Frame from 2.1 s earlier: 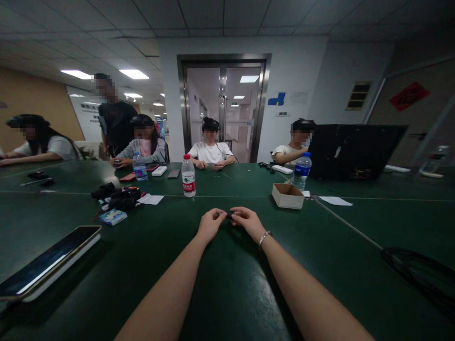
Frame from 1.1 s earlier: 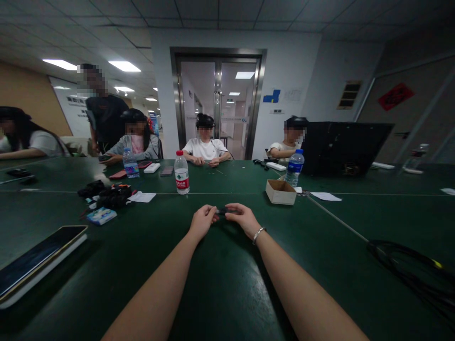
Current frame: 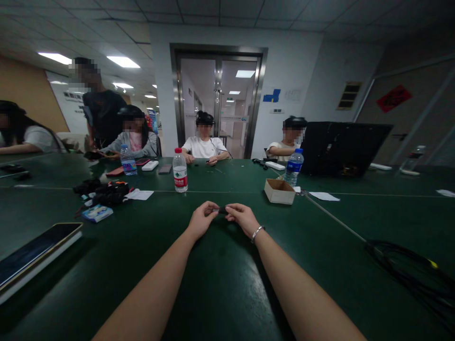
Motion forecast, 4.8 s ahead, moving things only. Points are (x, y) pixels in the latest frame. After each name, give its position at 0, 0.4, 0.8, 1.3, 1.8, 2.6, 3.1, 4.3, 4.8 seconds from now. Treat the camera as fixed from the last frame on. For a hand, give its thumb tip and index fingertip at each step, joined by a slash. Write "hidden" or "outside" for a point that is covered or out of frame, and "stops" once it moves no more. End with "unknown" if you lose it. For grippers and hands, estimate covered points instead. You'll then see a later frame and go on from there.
right hand: (225, 209)/(226, 207) (225, 208)/(226, 207) (224, 208)/(225, 207) (224, 208)/(225, 207) (224, 209)/(225, 208) (223, 211)/(224, 208) (218, 225)/(217, 213) (221, 219)/(222, 214) (223, 220)/(223, 214)

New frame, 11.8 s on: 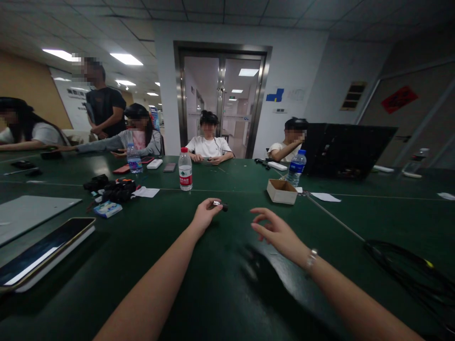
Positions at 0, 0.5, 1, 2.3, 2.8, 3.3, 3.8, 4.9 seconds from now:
left hand: (223, 207)/(221, 202) (225, 207)/(223, 204) (223, 205)/(222, 209) (225, 209)/(224, 205) (223, 206)/(221, 204) (222, 203)/(220, 212) (225, 207)/(224, 202) (221, 205)/(219, 202)
right hand: (256, 226)/(256, 214) (227, 210)/(226, 205) (229, 215)/(229, 206) (229, 206)/(229, 205) (228, 208)/(229, 204) (227, 211)/(228, 204) (228, 206)/(229, 208) (230, 204)/(230, 208)

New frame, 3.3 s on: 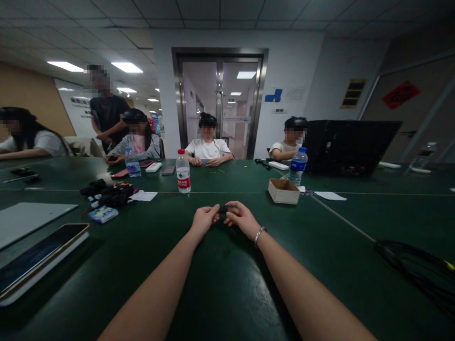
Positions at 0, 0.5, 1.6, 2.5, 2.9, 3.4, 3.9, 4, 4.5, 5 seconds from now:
left hand: (220, 205)/(219, 215) (223, 210)/(222, 204) (220, 208)/(217, 204) (218, 206)/(218, 217) (222, 209)/(221, 202) stops

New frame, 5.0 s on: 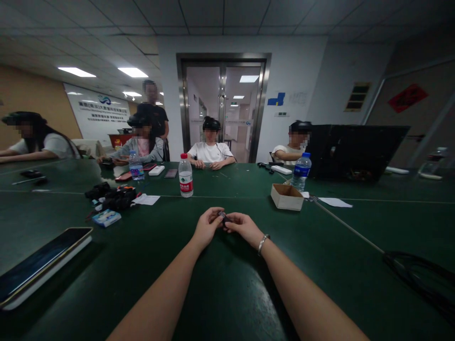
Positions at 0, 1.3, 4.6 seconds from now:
small black device with metal tip: (224, 219) (222, 219) (274, 260)
left hand: (225, 216)/(224, 210) (223, 216)/(222, 210) (157, 259)/(160, 237)
right hand: (224, 224)/(223, 219) (224, 223)/(223, 217) (269, 266)/(269, 260)

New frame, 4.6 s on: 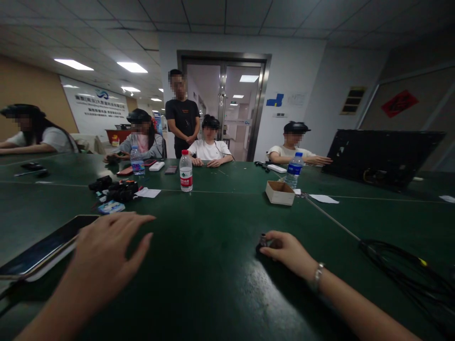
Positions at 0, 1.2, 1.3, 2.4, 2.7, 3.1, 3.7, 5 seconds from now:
small black device with metal tip: (265, 244) (228, 211) (227, 210) (223, 207) stops
left hand: (164, 239)/(166, 221) (219, 206)/(219, 205) (220, 207)/(219, 203) (219, 208)/(219, 205) (219, 208)/(219, 206) (220, 207)/(219, 207) (222, 207)/(221, 207) (214, 198)/(214, 213)
right hand: (261, 249)/(261, 245) (224, 215)/(223, 209) (226, 215)/(223, 208) (225, 210)/(225, 203) (225, 210)/(225, 204) (226, 210)/(225, 203) (227, 208)/(226, 204) (223, 210)/(221, 203)

